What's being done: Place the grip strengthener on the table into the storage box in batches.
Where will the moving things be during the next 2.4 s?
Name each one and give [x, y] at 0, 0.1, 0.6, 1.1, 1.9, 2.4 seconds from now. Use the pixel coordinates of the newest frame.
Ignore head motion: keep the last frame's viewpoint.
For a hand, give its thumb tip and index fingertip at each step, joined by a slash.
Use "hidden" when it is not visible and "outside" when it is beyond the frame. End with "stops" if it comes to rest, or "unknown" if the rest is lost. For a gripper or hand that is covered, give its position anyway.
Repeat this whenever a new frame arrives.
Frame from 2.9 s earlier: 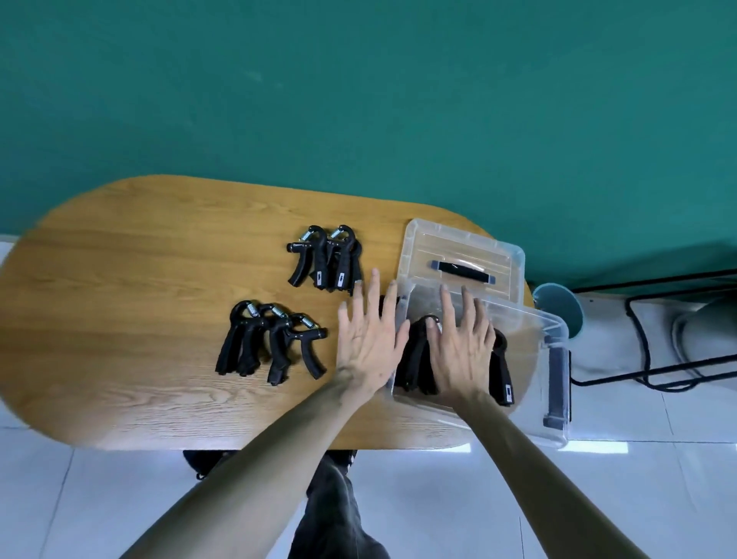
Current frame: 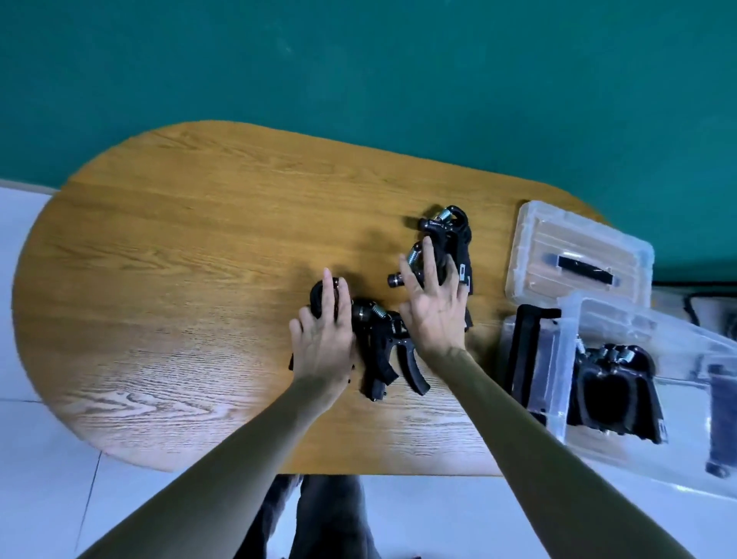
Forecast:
black grip strengthener: [326, 323] [337, 324] [498, 336] [670, 391] [598, 378] [595, 380]
black grip strengthener: [428, 286] [443, 293] [596, 338] outside [655, 390] [648, 394]
left hand: [348, 326]/[337, 279] [354, 325]/[347, 276] [502, 343]/[494, 278] [650, 408]/[669, 347] [587, 388]/[601, 338] [633, 378]/[605, 332]
right hand: [411, 306]/[408, 257] [420, 312]/[424, 262] [563, 369]/[581, 301] [713, 431]/outside [633, 403]/[649, 358] [656, 385]/[664, 353]

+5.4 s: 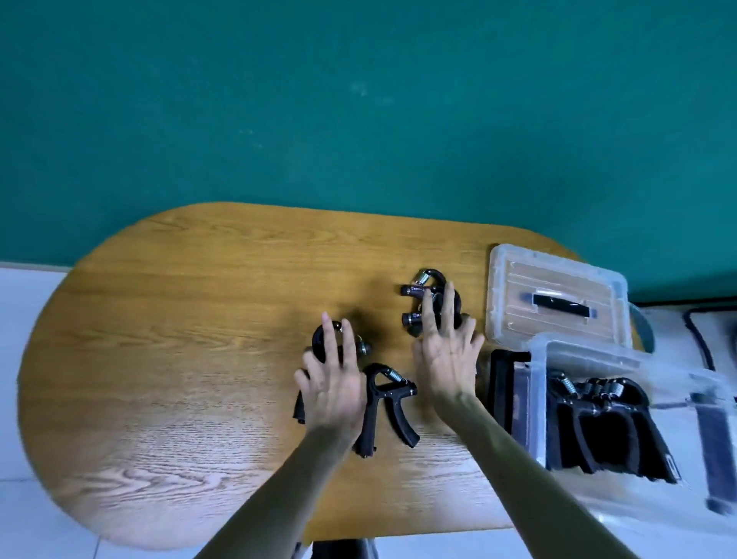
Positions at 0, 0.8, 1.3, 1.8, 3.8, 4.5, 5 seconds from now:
black grip strengthener: [332, 367] [529, 402] [582, 409] [563, 409] [575, 414] stops
black grip strengthener: [435, 326] [622, 409] [652, 427] [628, 420] [641, 424] stops
black grip strengthener: [386, 405] [386, 405] [386, 405] [386, 405] hidden hidden [346, 400]
black grip strengthener: [428, 290] [428, 290] [428, 290] [428, 290] hidden hidden [436, 318]
left hand: [348, 371]/[341, 319] [560, 418]/[562, 355] [613, 426]/[611, 373] [591, 426]/[582, 377] unknown
right hand: [424, 343]/[436, 292] [610, 439]/[646, 387] [655, 461]/[675, 412] [633, 439]/[649, 398] unknown

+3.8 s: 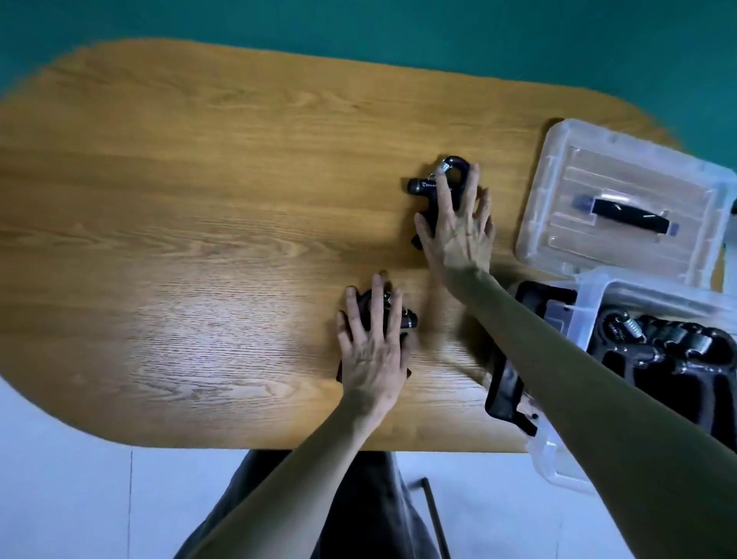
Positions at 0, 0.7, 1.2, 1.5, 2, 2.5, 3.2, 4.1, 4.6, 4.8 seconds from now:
black grip strengthener: hidden hidden [323, 318] [338, 270] [529, 302] [578, 341] [551, 326] [576, 341] [563, 353] [563, 353]
black grip strengthener: hidden hidden [443, 225] [482, 244] [661, 318] [677, 360] [635, 344] [657, 357] [654, 374] [654, 374]

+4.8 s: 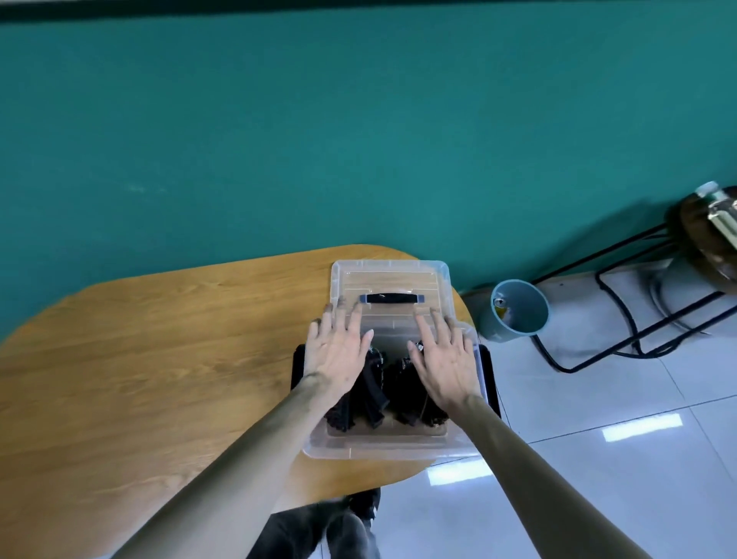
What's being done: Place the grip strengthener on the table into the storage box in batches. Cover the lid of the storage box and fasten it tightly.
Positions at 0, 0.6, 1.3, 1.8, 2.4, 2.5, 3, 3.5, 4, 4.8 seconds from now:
clear plastic lid with black handle: [391, 297] [391, 297] [392, 297] [393, 290] [399, 248] [400, 246] [399, 310] [397, 386] [394, 382] [392, 380]
left hand: [367, 329]/[352, 301] [370, 273]/[354, 250] [374, 286]/[358, 266] [384, 279]/[370, 257] [386, 236]/[367, 210] [387, 231]/[368, 204] [387, 292]/[364, 261] [383, 368]/[361, 336] [379, 368]/[357, 332] [359, 355]/[332, 323]
right hand: [413, 345]/[423, 318] [426, 274]/[439, 260] [418, 287]/[425, 274] [417, 275]/[423, 259] [426, 229]/[436, 211] [430, 226]/[439, 207] [435, 291]/[449, 261] [430, 370]/[446, 339] [429, 362]/[444, 330] [443, 352]/[453, 324]

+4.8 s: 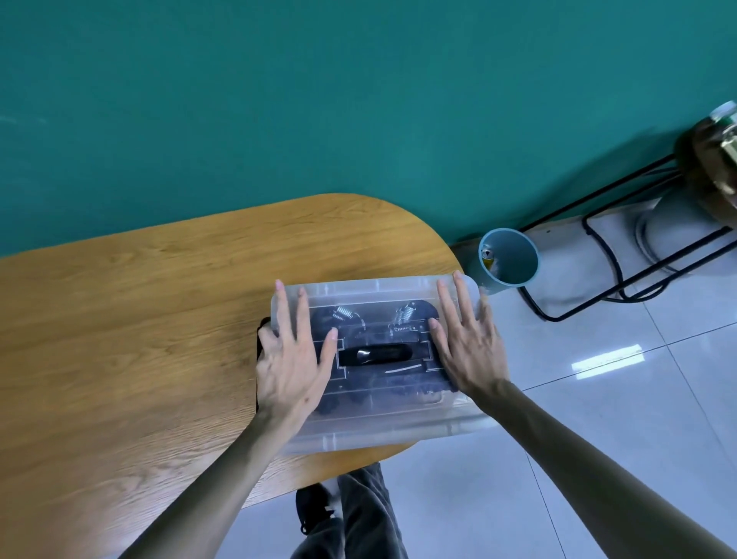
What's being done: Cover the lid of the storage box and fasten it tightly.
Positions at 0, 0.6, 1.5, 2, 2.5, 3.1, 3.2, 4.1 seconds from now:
left hand: [335, 330]/[299, 291] [327, 331]/[291, 294] [323, 345]/[281, 302] [315, 348]/[303, 313] [345, 342]/[318, 310] stops
right hand: [437, 318]/[447, 284] [438, 318]/[449, 284] [453, 329]/[460, 293] [434, 335]/[459, 302] [426, 335]/[450, 300] [428, 332]/[445, 300] stops

